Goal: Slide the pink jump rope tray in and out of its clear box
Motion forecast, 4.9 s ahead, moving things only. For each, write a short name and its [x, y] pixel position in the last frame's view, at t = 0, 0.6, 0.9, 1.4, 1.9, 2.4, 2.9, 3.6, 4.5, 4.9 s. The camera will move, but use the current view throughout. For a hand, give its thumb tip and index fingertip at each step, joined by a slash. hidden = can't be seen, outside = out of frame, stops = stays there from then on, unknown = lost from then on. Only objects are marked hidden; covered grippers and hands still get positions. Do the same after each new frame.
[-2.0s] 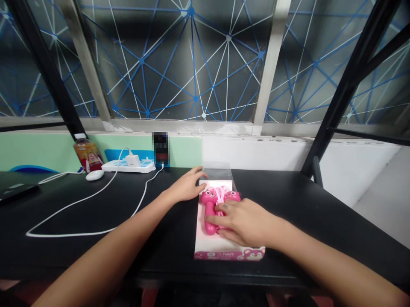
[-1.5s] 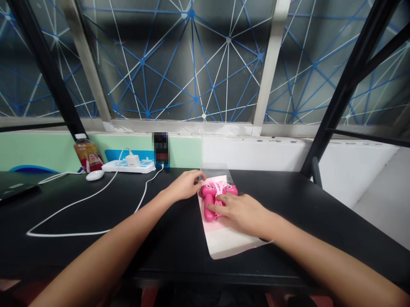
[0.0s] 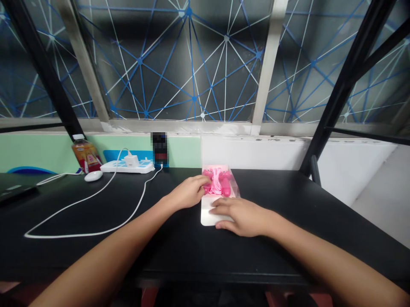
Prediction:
pink and white cardboard tray: [217, 200] [215, 200] [220, 197] [219, 192] [217, 192] [216, 191] [216, 191] [217, 193] stops
left hand: [202, 188]/[214, 185] [204, 189]/[213, 181] [205, 192]/[217, 186] [211, 198]/[216, 187] [205, 196]/[208, 189] [199, 199]/[208, 188] [205, 198]/[211, 185] [207, 199]/[214, 187] [198, 198]/[212, 189] [207, 193]/[213, 191]
right hand: [218, 229]/[209, 216] [223, 230]/[210, 218] [228, 206]/[222, 196] [232, 195]/[231, 182] [234, 198]/[230, 191] [238, 201]/[228, 189] [233, 201]/[230, 202] [231, 201]/[224, 189] [239, 200]/[222, 188] [231, 195]/[222, 191]

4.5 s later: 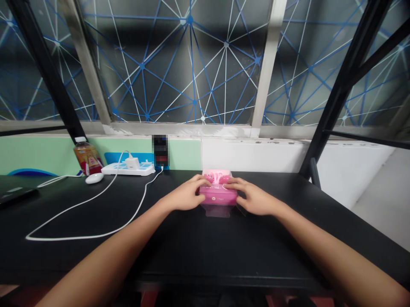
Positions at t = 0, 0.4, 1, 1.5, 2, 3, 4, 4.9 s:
pink and white cardboard tray: [218, 194] [219, 194] [214, 198] [217, 227] [221, 232] [221, 227] [225, 223] [224, 211]
pink jump rope: [217, 180] [217, 180] [214, 184] [217, 204] [220, 213] [221, 205] [220, 200] [223, 190]
clear plastic box: [217, 185] [218, 185] [215, 180] [215, 174] [218, 175] [218, 175] [217, 174] [223, 180]
left hand: [201, 196]/[214, 188] [209, 191]/[215, 189] [209, 190]/[212, 187] [207, 178]/[205, 176] [209, 194]/[207, 190] [213, 195]/[209, 190] [201, 184]/[206, 184] [208, 188]/[218, 184]
right hand: [238, 198]/[223, 187] [231, 193]/[223, 190] [223, 219]/[212, 220] [234, 268]/[217, 261] [231, 197]/[233, 194] [217, 233]/[207, 215] [223, 215]/[210, 206] [222, 249]/[214, 235]

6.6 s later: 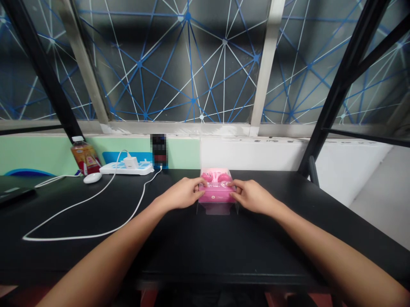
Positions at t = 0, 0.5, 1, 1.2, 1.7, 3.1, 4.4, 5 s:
pink and white cardboard tray: [216, 191] [215, 191] [215, 189] [214, 189] [213, 189] [214, 190] [212, 202] [221, 232]
pink jump rope: [216, 179] [215, 178] [215, 177] [214, 176] [213, 176] [213, 177] [212, 183] [219, 213]
clear plastic box: [216, 184] [215, 183] [215, 182] [214, 182] [213, 182] [213, 182] [214, 176] [217, 173]
left hand: [203, 192]/[207, 189] [201, 194]/[207, 188] [203, 194]/[208, 188] [202, 194]/[207, 187] [202, 191]/[206, 186] [195, 194]/[210, 187] [206, 182]/[206, 180] [205, 176]/[205, 176]
right hand: [233, 194]/[228, 188] [232, 195]/[227, 188] [231, 200]/[225, 197] [230, 207]/[220, 193] [228, 208]/[222, 197] [232, 196]/[219, 184] [224, 226]/[215, 233] [231, 205]/[226, 205]

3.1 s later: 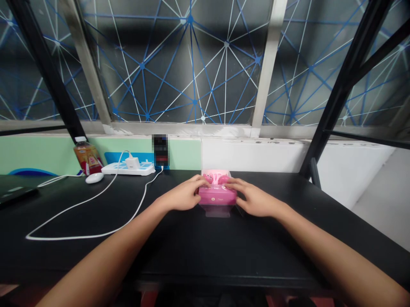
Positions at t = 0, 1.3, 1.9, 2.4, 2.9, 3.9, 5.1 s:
pink and white cardboard tray: [217, 193] [216, 205] [225, 235] [225, 235] [225, 235] [227, 226] [221, 202]
pink jump rope: [217, 180] [216, 186] [223, 216] [223, 215] [220, 211] [220, 203] [220, 184]
clear plastic box: [217, 185] [217, 178] [220, 176] [219, 176] [219, 176] [216, 176] [221, 181]
left hand: [198, 197]/[213, 189] [209, 184]/[209, 183] [208, 179]/[208, 179] [215, 202]/[211, 203] [214, 201]/[209, 197] [202, 185]/[204, 185] [207, 189]/[215, 187]
right hand: [235, 199]/[223, 187] [228, 229]/[219, 236] [235, 209]/[229, 208] [231, 203]/[231, 200] [219, 223]/[213, 208] [223, 221]/[211, 212] [218, 231]/[210, 217]

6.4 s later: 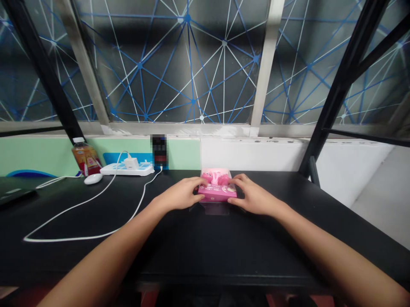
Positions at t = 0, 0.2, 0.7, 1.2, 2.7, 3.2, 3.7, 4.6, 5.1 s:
pink and white cardboard tray: [217, 191] [216, 191] [216, 192] [213, 190] [215, 193] [217, 194] [217, 195] [216, 209] [222, 233]
pink jump rope: [216, 179] [216, 179] [215, 179] [213, 178] [214, 180] [216, 180] [216, 183] [217, 190] [224, 216]
left hand: [205, 197]/[210, 187] [204, 194]/[208, 188] [199, 197]/[206, 189] [202, 195]/[207, 188] [201, 196]/[210, 188] [201, 196]/[212, 191] [208, 190]/[213, 191] [209, 183]/[208, 182] [207, 181]/[206, 179]
right hand: [230, 198]/[227, 184] [231, 196]/[228, 188] [233, 200]/[227, 188] [229, 198]/[225, 199] [233, 196]/[220, 185] [230, 191]/[223, 189] [230, 208]/[223, 189] [228, 237]/[215, 243] [234, 201]/[228, 202]

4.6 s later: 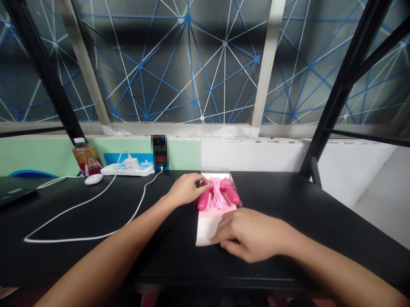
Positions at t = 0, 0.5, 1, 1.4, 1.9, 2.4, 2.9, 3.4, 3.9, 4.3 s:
pink and white cardboard tray: [216, 214] [223, 240] [223, 240] [223, 240] [223, 240] [223, 240] [221, 233] [221, 227] [225, 214] [217, 213]
pink jump rope: [217, 194] [224, 222] [222, 218] [223, 223] [223, 220] [217, 214] [218, 213] [217, 208] [221, 198] [219, 192]
left hand: [209, 186]/[208, 185] [207, 184]/[206, 181] [213, 209]/[211, 203] [213, 211]/[211, 205] [214, 210]/[210, 203] [209, 204]/[207, 198] [202, 187]/[207, 180] [200, 187]/[203, 187] [205, 192]/[211, 191] [201, 191]/[211, 187]
right hand: [228, 246]/[215, 253] [235, 206]/[229, 207] [231, 206]/[231, 203] [233, 208]/[226, 205] [231, 209]/[228, 204] [213, 233]/[207, 213] [218, 236]/[207, 223] [219, 225]/[208, 216] [222, 213]/[215, 202] [214, 259]/[206, 237]

